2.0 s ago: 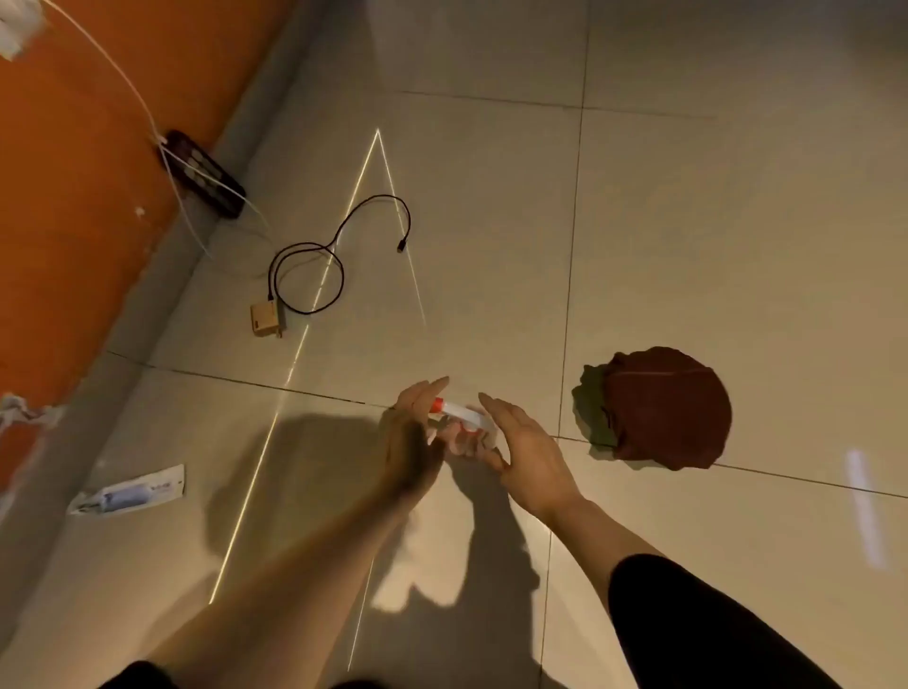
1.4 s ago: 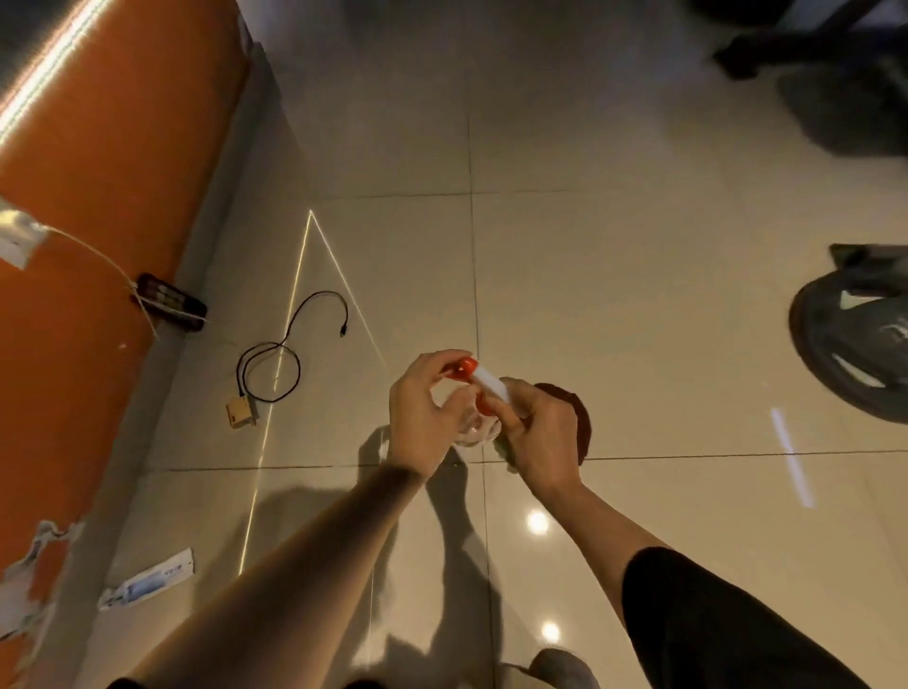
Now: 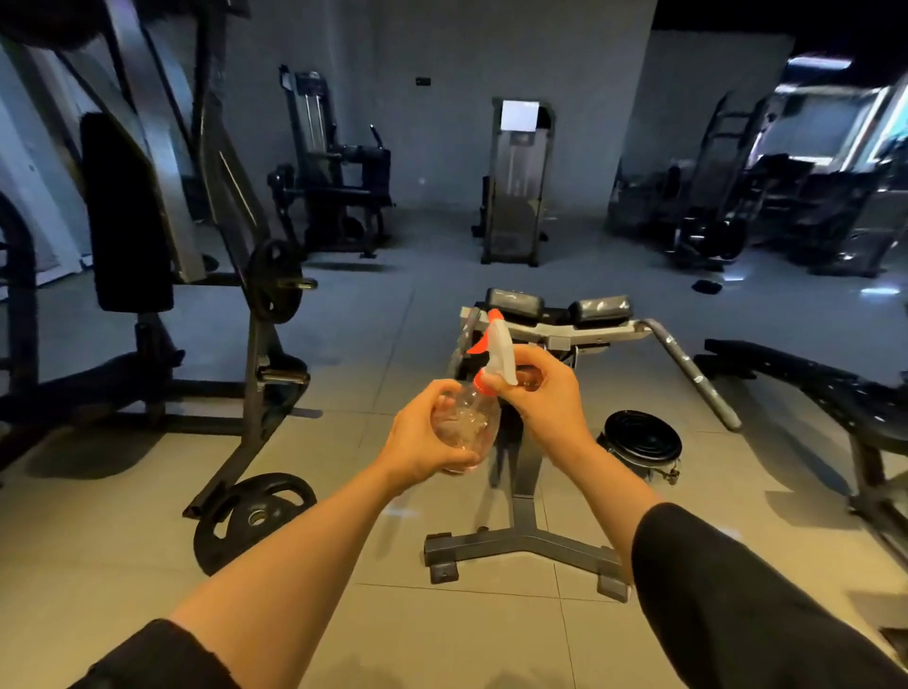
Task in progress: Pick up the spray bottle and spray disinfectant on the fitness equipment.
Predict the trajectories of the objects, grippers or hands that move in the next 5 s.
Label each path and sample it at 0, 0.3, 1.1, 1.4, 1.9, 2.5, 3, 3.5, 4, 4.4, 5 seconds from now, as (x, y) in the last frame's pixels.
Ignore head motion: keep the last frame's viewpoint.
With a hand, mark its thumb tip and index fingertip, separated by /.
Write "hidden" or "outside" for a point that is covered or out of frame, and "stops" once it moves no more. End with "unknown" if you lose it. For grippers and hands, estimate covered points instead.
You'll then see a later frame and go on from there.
clear spray bottle with white and red nozzle: (474, 405) (501, 398) (418, 436) (420, 418) (420, 404) (407, 464) (464, 440) (506, 369) (503, 342) (512, 338) (547, 338)
left hand: (479, 458)/(467, 394) (502, 441)/(494, 385) (416, 457)/(420, 420) (419, 439)/(420, 408) (421, 426)/(422, 392) (406, 487)/(411, 451) (472, 467)/(461, 425) (511, 395)/(501, 360) (509, 354)/(500, 338) (513, 352)/(509, 332) (550, 357)/(542, 336)
right hand: (480, 379)/(494, 350) (503, 374)/(509, 337) (417, 398)/(428, 400) (416, 384)/(426, 379) (414, 366)/(423, 362) (404, 426)/(418, 420) (453, 400)/(463, 392) (497, 336)/(504, 325) (492, 315)/(498, 314) (502, 312)/(511, 308) (538, 311)/(546, 307)

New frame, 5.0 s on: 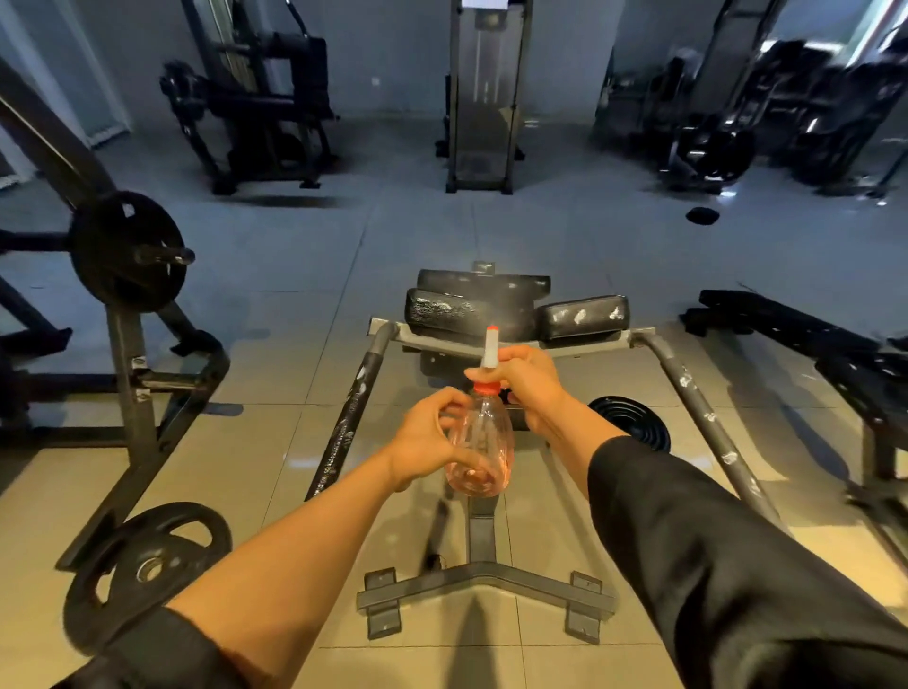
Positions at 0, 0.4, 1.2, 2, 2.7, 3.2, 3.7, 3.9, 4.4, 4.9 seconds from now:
clear spray bottle with white and red nozzle: (482, 429) (600, 445) (619, 451) (652, 522) (675, 623) (788, 647) (828, 497) (877, 400) (856, 349) (753, 308)
left hand: (487, 468)/(477, 414) (602, 484)/(593, 421) (623, 488)/(612, 424) (641, 556)/(654, 494) (656, 661)/(685, 586) outside/(775, 604) (855, 546)/(822, 460) (897, 438)/(862, 368) (880, 377)/(835, 334) (782, 324)/(732, 302)
right hand: (467, 376)/(482, 366) (586, 382)/(595, 380) (612, 382)/(620, 383) (669, 462)/(679, 472) (702, 558)/(714, 566) (777, 564)/(789, 552) (820, 436)/(809, 409) (885, 349)/(868, 325) (844, 315)/(820, 292) (738, 289)/(716, 270)

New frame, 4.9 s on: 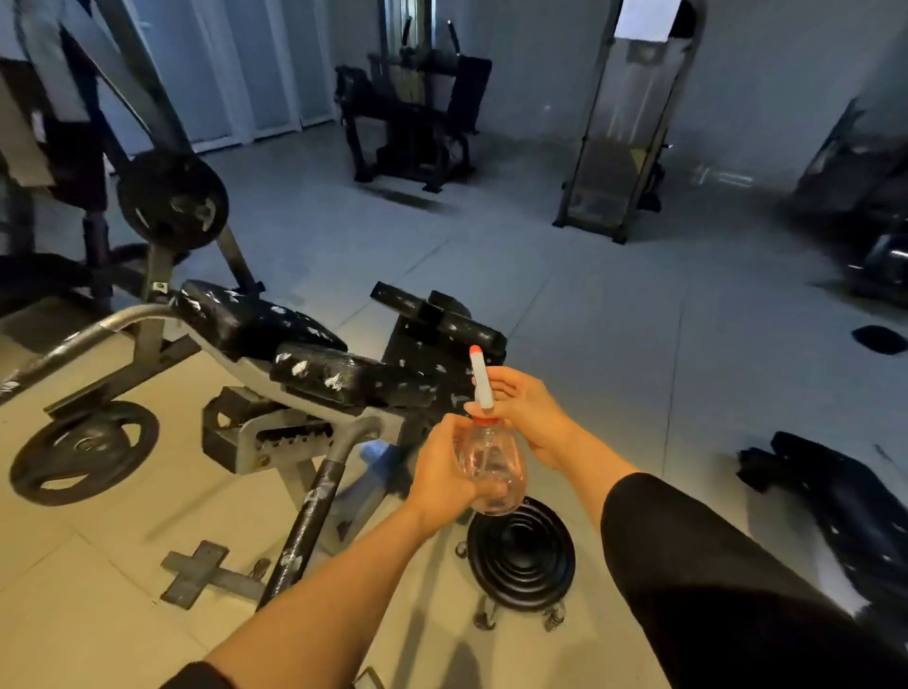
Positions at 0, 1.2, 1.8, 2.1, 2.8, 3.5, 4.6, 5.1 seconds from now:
clear spray bottle with white and red nozzle: (490, 449) (542, 456) (552, 418) (537, 366) (538, 337) (464, 292) (421, 298) (438, 303)
left hand: (513, 491)/(480, 429) (569, 470)/(523, 450) (583, 424)/(532, 409) (561, 374)/(525, 359) (561, 341)/(525, 331) (480, 294)/(449, 289) (436, 298)/(405, 297) (456, 301)/(427, 298)
right hand: (463, 412)/(470, 377) (500, 439)/(485, 431) (509, 400)/(499, 391) (504, 361)/(484, 348) (509, 327)/(489, 323) (433, 284)/(429, 281) (393, 294)/(381, 292) (409, 297)/(402, 303)

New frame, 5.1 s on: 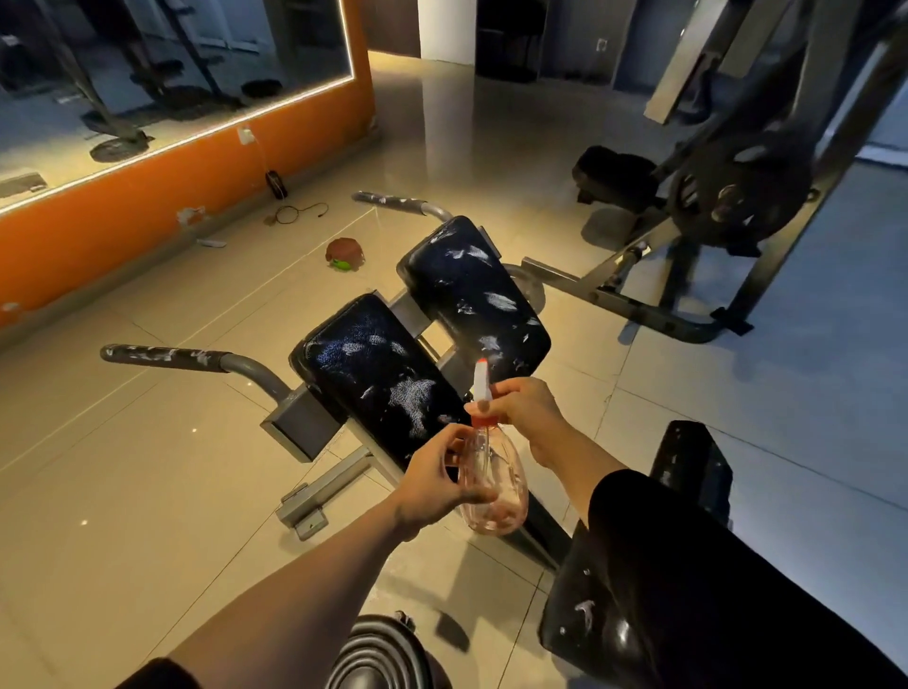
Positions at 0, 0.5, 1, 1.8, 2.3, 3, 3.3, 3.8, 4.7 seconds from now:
clear spray bottle with white and red nozzle: (490, 463) (520, 486) (497, 497) (377, 499) (279, 620) outside outside (591, 632) (434, 626)
left hand: (497, 494)/(484, 439) (525, 518)/(510, 452) (503, 533)/(490, 467) (383, 539)/(368, 470) (270, 678)/(273, 586) outside outside (579, 674)/(595, 600) (409, 651)/(458, 607)
right hand: (467, 408)/(481, 409) (498, 422)/(507, 417) (474, 434)/(486, 420) (351, 439)/(377, 414) (263, 550)/(293, 520) outside outside (606, 572)/(619, 564) (456, 586)/(473, 579)

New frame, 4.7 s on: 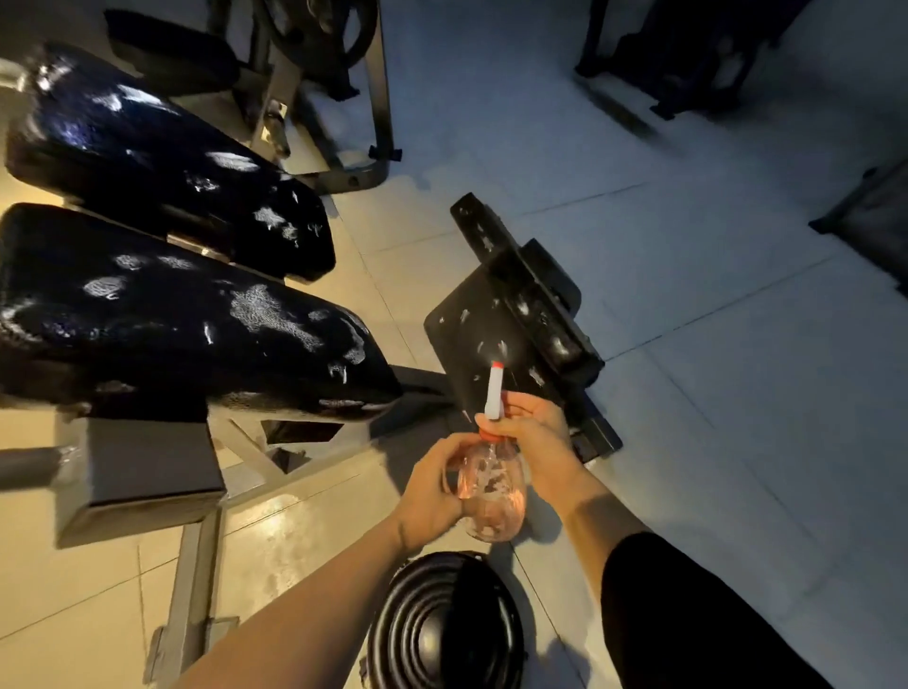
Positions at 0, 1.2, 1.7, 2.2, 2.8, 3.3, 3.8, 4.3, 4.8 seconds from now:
clear spray bottle with white and red nozzle: (492, 472) (489, 448) (471, 439) (480, 450) (511, 471) (505, 466) (473, 445) (447, 438) (457, 473)
left hand: (498, 510)/(485, 445) (493, 472)/(486, 431) (476, 461)/(468, 424) (482, 470)/(479, 434) (510, 494)/(509, 450) (501, 484)/(504, 444) (477, 466)/(469, 423) (454, 459)/(440, 414) (462, 499)/(452, 451)
right hand: (478, 425)/(483, 405) (477, 418)/(482, 408) (461, 408)/(466, 394) (472, 422)/(481, 404) (502, 439)/(513, 429) (498, 435)/(511, 423) (459, 417)/(471, 399) (431, 410)/(441, 394) (444, 443)/(451, 437)

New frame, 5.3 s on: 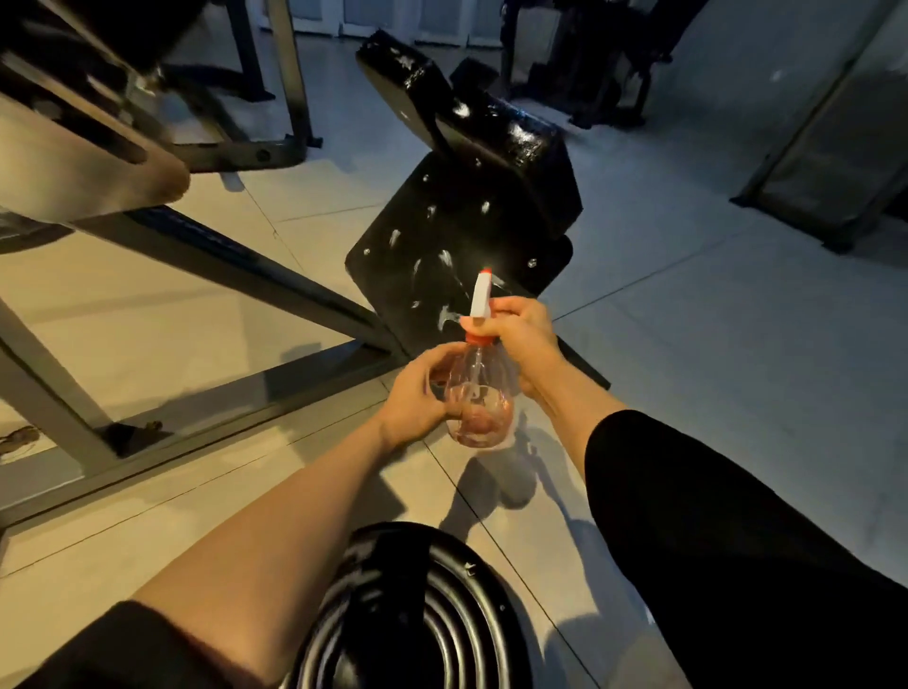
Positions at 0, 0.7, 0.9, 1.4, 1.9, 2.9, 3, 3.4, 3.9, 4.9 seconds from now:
clear spray bottle with white and red nozzle: (481, 378) (513, 221) (575, 129) hidden hidden hidden hidden hidden hidden outside
left hand: (478, 414)/(472, 355) (521, 271)/(497, 197) (585, 206)/(543, 109) unknown
right hand: (458, 322)/(473, 307) (484, 136)/(496, 119) outside unknown

